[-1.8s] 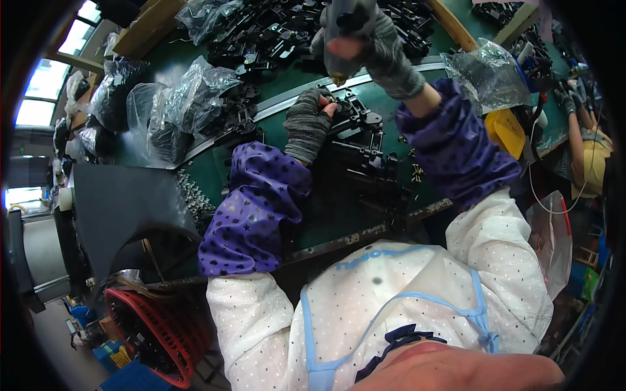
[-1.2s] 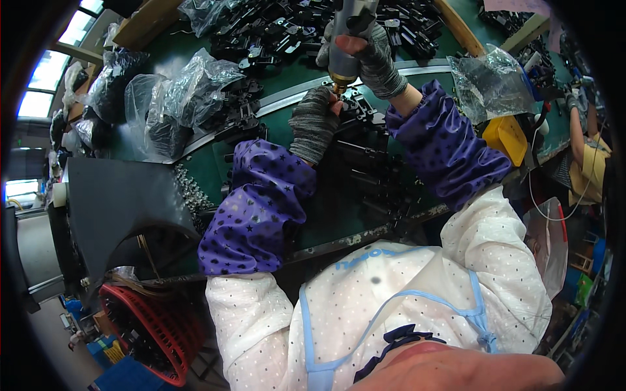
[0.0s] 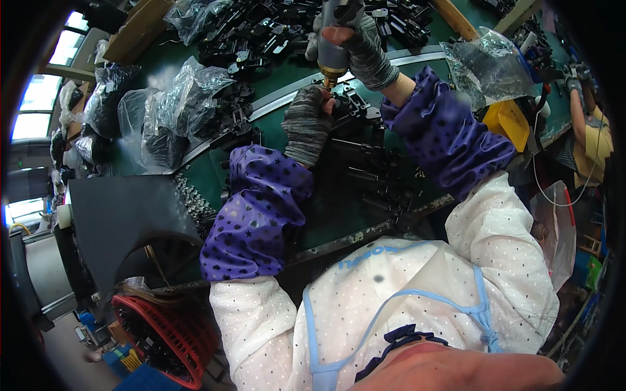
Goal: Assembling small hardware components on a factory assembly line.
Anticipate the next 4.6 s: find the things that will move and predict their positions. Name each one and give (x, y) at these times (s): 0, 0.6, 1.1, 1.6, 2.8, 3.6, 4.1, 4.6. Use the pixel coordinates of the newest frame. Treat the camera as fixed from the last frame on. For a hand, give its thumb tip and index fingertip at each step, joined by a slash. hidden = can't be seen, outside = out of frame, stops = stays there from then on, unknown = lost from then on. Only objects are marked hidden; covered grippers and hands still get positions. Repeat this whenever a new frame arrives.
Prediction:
silver pneumatic screwdriver: (336, 37) (323, 39) (305, 32) (314, 27) (396, 38) stops
black metal hinge assembly: (331, 94) (330, 95) (331, 95) (318, 92) (314, 99) stops
black metal hinge assembly: (355, 111) (355, 111) (355, 111) (355, 111) (355, 111) (338, 109) (352, 110) (352, 110)
left hand: (332, 100)/(325, 95) (331, 101)/(321, 99) (331, 97)/(319, 95) (317, 93)/(310, 85) (278, 122)/(276, 101) (339, 106)/(328, 80) (352, 115)/(344, 105) (351, 112)/(346, 106)
right hand: (328, 39)/(319, 23) (313, 39)/(302, 25) (289, 46)/(283, 30) (320, 65)/(308, 34) (372, 96)/(368, 92) (343, 106)/(342, 96) (369, 102)/(363, 97) (356, 100)/(355, 99)

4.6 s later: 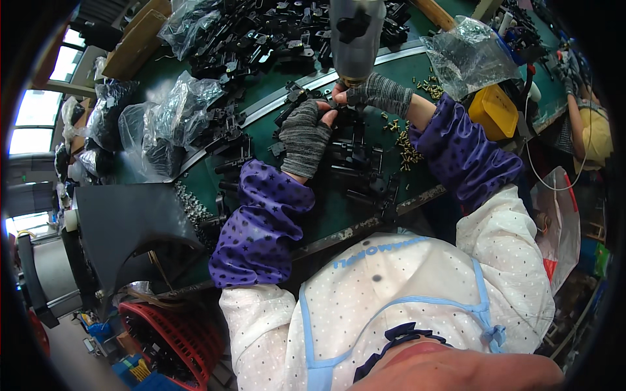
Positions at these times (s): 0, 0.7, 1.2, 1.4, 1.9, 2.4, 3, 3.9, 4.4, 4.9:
silver pneumatic screwdriver: (356, 37) (276, 31) (337, 48) (347, 48) (314, 48) (320, 46) (320, 46) (320, 46) (372, 72) (382, 75)
black metal hinge assembly: (335, 109) (339, 117) (340, 117) (344, 116) (343, 115) (327, 122) (321, 119) stops
left hand: (336, 112)/(330, 107) (343, 116)/(332, 107) (343, 114)/(332, 111) (346, 114)/(336, 109) (346, 113)/(336, 109) (316, 116)/(310, 109) (326, 151)/(325, 135) (356, 148)/(351, 136) stops
right hand: (339, 100)/(339, 99) (295, 42)/(273, 26) (338, 46)/(325, 21) (340, 48)/(333, 30) (305, 56)/(296, 48) (346, 87)/(337, 61) (388, 115)/(386, 111) (345, 82)/(349, 59) (362, 81)/(341, 53) (360, 85)/(351, 59)

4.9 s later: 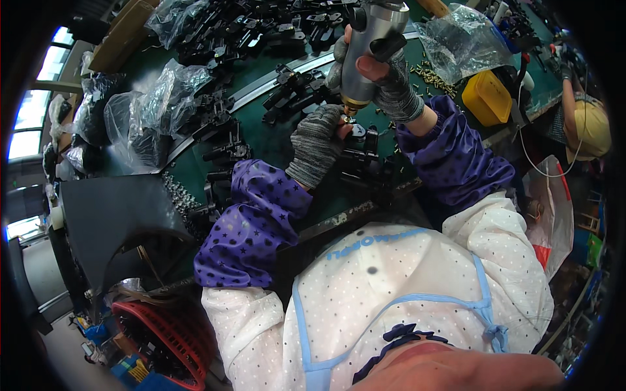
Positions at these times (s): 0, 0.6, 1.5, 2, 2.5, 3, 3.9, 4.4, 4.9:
silver pneumatic screwdriver: (370, 56) (346, 55) (326, 17) (326, 17) (326, 17) (326, 17) (369, 56) (376, 76) (344, 78)
black metal hinge assembly: (352, 131) (346, 133) (328, 127) (328, 127) (314, 113) stops
black metal hinge assembly: (365, 161) (365, 161) (365, 161) (365, 161) (348, 149) (365, 143) (358, 148) stops
left hand: (346, 128)/(338, 120) (345, 128)/(334, 122) (272, 129)/(274, 119) (292, 136)/(290, 123) (330, 133)/(326, 122) (351, 145)/(349, 134) (358, 143)/(351, 138) (355, 143)/(348, 139) (357, 146)/(351, 135)
right hand: (347, 66)/(337, 40) (338, 71)/(320, 43) (373, 111)/(370, 98) (367, 123)/(373, 121) (346, 117)/(356, 115) (365, 126)/(359, 124) (350, 76)/(336, 51) (356, 97)/(346, 68) (333, 108)/(316, 74)

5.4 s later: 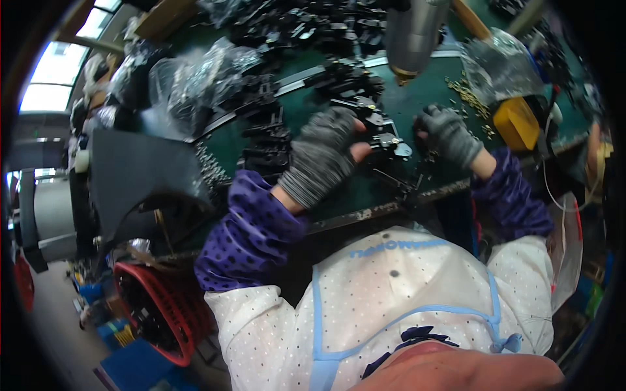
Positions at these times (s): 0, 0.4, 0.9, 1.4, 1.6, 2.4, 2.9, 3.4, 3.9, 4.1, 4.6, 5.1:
silver pneumatic screwdriver: (414, 34) (414, 34) (414, 34) (414, 34) (414, 34) (407, 76) (448, 132) (408, 143) (397, 124) (392, 124) (407, 70) outside
black metal hinge assembly: (403, 186) (403, 186) (403, 186) (407, 189) (407, 187) (399, 181) (398, 186) (389, 187) (382, 188) (384, 187) (379, 173) (393, 178)
left hand: (357, 137)/(354, 122) (265, 67)/(264, 62) (327, 96)/(325, 83) (396, 194)/(402, 182) (396, 195)/(404, 181) (392, 183)/(392, 175) (397, 184)/(393, 178) (395, 188)/(396, 177) (375, 180)/(377, 175) (379, 180)/(381, 175) (375, 176)/(375, 172) (390, 190)/(386, 174)
right hand: (419, 133)/(417, 116) (430, 132)/(425, 122) (433, 124)/(429, 116) (419, 188)/(416, 185) (414, 188)/(412, 186) (383, 91)/(369, 39) (425, 165)/(411, 107) (390, 168)/(385, 136) (381, 169)/(371, 116) (376, 165)/(370, 119) (416, 129)/(412, 66) unknown

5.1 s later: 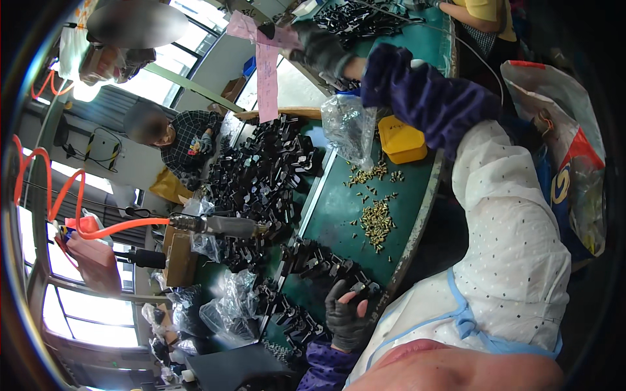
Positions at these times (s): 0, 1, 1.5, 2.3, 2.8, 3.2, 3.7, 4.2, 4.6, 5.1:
long pink paper slip: (267, 83) (273, 76) (283, 125) (310, 238) (326, 241) (324, 241) (331, 239) (331, 236) (346, 209) (382, 194)
creased pink paper slip: (262, 32) (279, 20) (298, 70) (330, 163) stops
left hand: (366, 295)/(354, 290) (275, 110)/(277, 110) (291, 150)/(287, 148) (295, 245)/(289, 244) (297, 264)/(296, 264) (302, 268)/(302, 269) (310, 266)/(309, 268) (309, 264)/(310, 266) (305, 268)/(306, 269) (304, 268)/(307, 270)
right hand: (287, 53)/(289, 31) (277, 43)/(279, 28) unknown

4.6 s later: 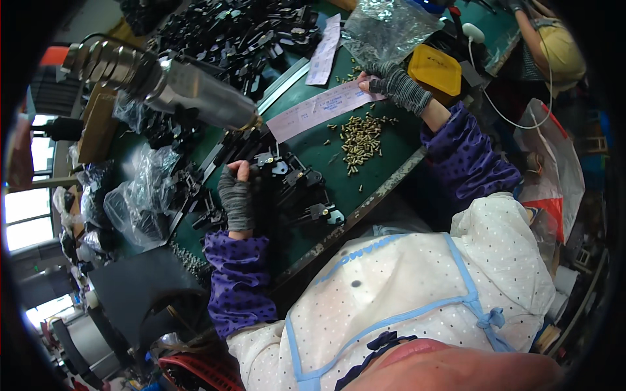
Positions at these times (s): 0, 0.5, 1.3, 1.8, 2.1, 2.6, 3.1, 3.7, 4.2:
long pink paper slip: (324, 109) (373, 112) (386, 114) (396, 117) (408, 112) (409, 110) (419, 73) (416, 80) (422, 79)
right hand: (360, 85)/(358, 81) (413, 98)/(413, 97) (423, 104)/(424, 102) (434, 111)/(435, 110) (447, 106)/(446, 106) (445, 106)/(445, 106) (452, 63)/(453, 61) (454, 66)/(453, 63) (482, 53)/(487, 47)

